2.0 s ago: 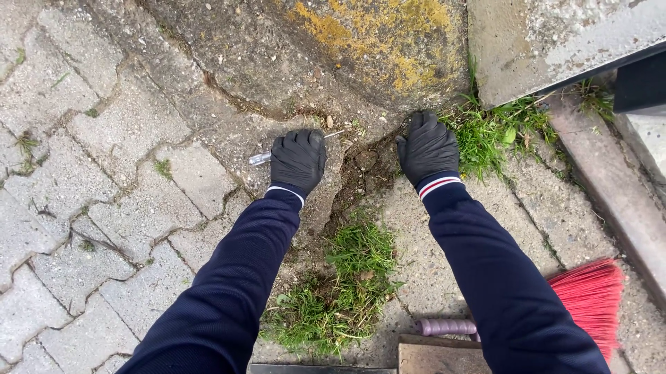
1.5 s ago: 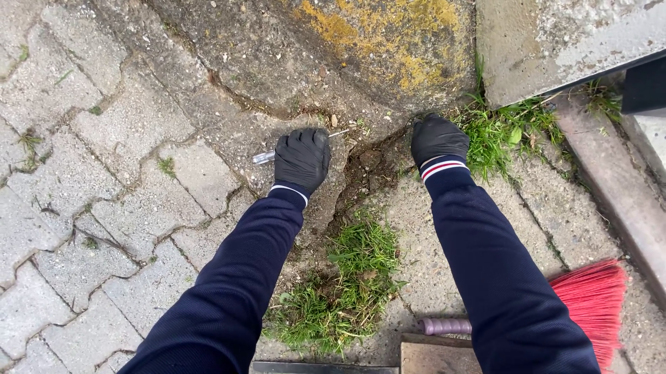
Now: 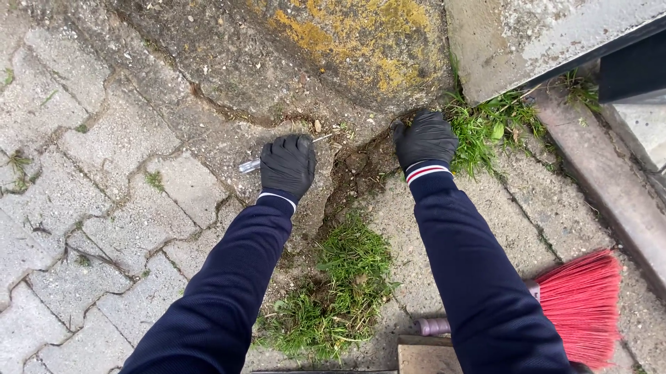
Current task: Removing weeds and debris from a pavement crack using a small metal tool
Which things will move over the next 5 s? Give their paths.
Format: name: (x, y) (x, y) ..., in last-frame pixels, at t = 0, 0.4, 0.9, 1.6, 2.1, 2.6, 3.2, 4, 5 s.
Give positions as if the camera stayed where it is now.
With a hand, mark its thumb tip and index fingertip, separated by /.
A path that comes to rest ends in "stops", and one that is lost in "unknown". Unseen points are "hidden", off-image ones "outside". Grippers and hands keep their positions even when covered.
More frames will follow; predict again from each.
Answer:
tuft of green weeds: (464, 145) (464, 145) (464, 145) (464, 145) (464, 145) (464, 145) (464, 145) (464, 145) (461, 127)
right hand: (397, 126)/(421, 124) (391, 135)/(400, 141) (405, 127)/(430, 118) (391, 182)/(397, 183) (403, 157)/(419, 137) (417, 156)/(424, 156) (374, 193)/(396, 180) (377, 195)/(380, 166) (432, 127)/(436, 136)

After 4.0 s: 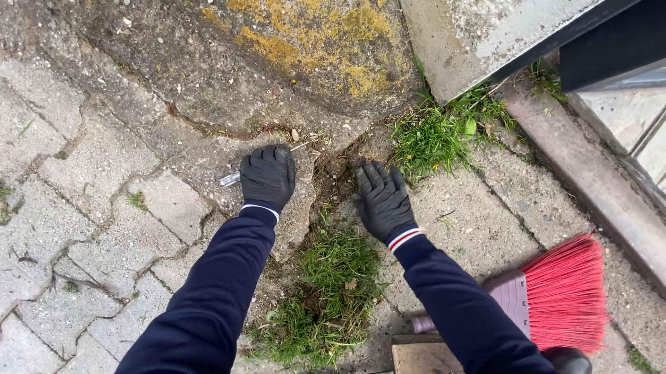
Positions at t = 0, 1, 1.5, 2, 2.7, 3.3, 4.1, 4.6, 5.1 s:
tuft of green weeds: (418, 142) (428, 125) (427, 121) (416, 145) (358, 230) (358, 230) hidden hidden hidden
right hand: (356, 197)/(356, 168) (406, 126)/(410, 135) (417, 120)/(417, 131) (430, 128)/(428, 141) (391, 175)/(391, 146) (402, 148)/(415, 142) (341, 225)/(362, 204) (395, 163)/(401, 150) (393, 154)/(403, 148)

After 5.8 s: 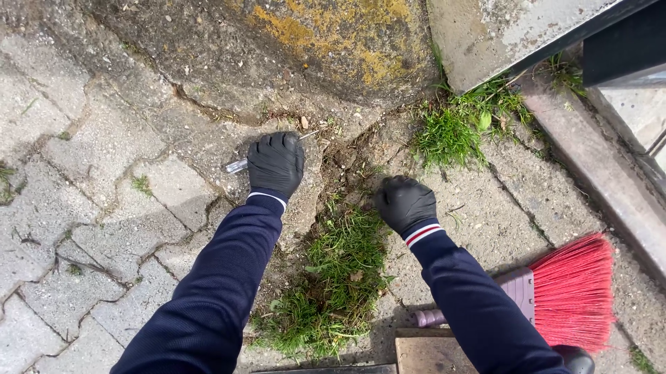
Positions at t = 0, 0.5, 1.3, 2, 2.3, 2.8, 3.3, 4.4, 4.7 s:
small screwdriver with clear handle: (273, 150) (272, 150) (273, 149) (274, 150) (273, 150) (273, 149) (271, 149) (275, 152) (341, 183)
left hand: (300, 150)/(292, 143) (299, 150)/(291, 143) (299, 149)/(291, 142) (300, 152)/(292, 144) (299, 149)/(290, 143) (299, 150)/(291, 143) (299, 150)/(290, 143) (301, 148)/(291, 143) (397, 191)/(394, 190)
right hand: (382, 192)/(388, 194) (411, 155)/(411, 150) (418, 154)/(430, 153) (365, 212)/(370, 211) (376, 177)/(393, 167) (378, 172)/(382, 178) (373, 172)/(379, 175) (391, 224)/(395, 207) (362, 245)/(378, 218)

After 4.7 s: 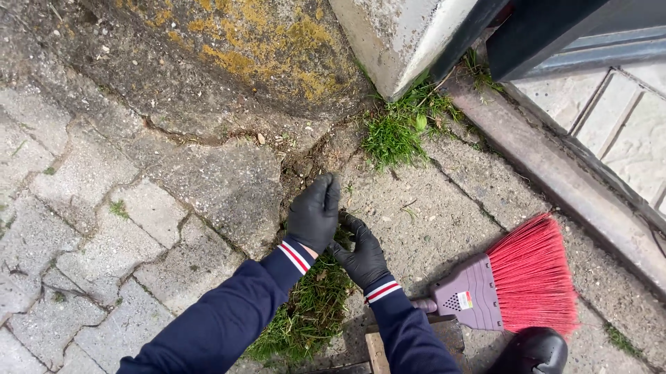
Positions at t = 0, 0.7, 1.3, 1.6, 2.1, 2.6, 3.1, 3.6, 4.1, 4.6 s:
small screwdriver with clear handle: (299, 187) (438, 237) (423, 220) (422, 218) (409, 208) (402, 172) (395, 161) (397, 162) (411, 191) (416, 186)
left hand: (338, 184)/(337, 184) (397, 177)/(407, 150) (383, 134)/(394, 126) (386, 138)/(390, 120) (390, 131)/(390, 114) (395, 129)/(392, 116) (396, 128)/(394, 118) (396, 122)/(394, 110) (394, 123)/(385, 111) (394, 149)/(408, 143)
right hand: (323, 242)/(336, 216) (419, 245)/(417, 245) (411, 236)/(412, 237) (410, 235)/(411, 237) (413, 222)/(413, 224) (408, 183)/(409, 180) (395, 165)/(389, 173) (396, 167)/(391, 173) (413, 201)/(406, 202) (419, 200)/(417, 202)

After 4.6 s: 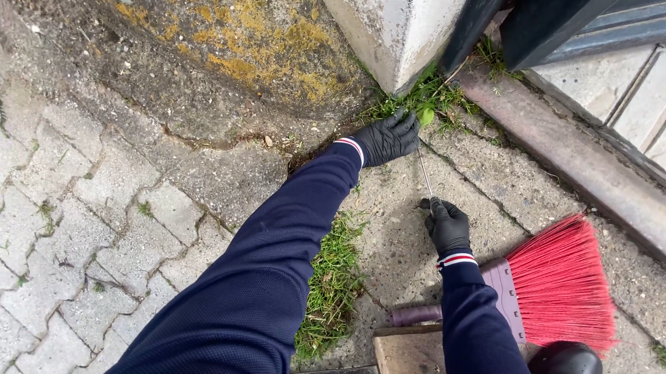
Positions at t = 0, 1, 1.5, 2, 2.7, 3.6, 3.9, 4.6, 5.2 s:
left hand: (402, 147)/(417, 140) (400, 129)/(397, 126) (402, 140)/(395, 131) (405, 133)/(398, 134) (348, 201)/(342, 200) (401, 136)/(387, 125) (400, 129)/(389, 131) (395, 135)/(387, 141) (399, 131)/(387, 137)
right hand: (431, 200)/(429, 203) (427, 195)/(426, 201) (424, 198)/(422, 205) (430, 191)/(427, 200) (422, 189)/(416, 201) stops

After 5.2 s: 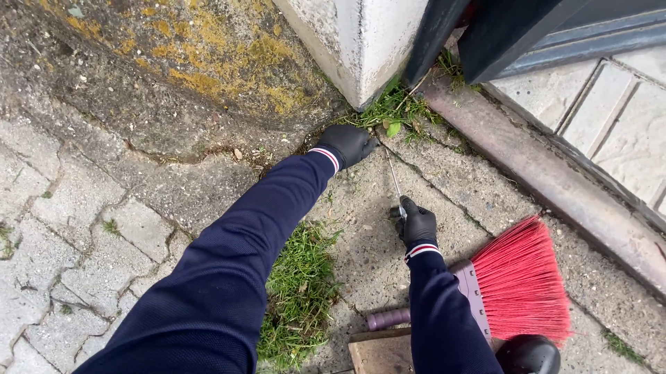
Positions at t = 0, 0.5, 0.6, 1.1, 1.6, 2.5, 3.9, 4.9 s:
small screwdriver with clear handle: (398, 190) (398, 188) (398, 191) (398, 182) (393, 164) (402, 178) (386, 171) (400, 139)
right hand: (398, 197)/(396, 211) (400, 196)/(398, 210) (400, 199)/(399, 212) (402, 195)/(409, 198) (394, 169)/(400, 176) (407, 188)/(412, 195) (386, 178)/(388, 190) (397, 127)/(407, 136)

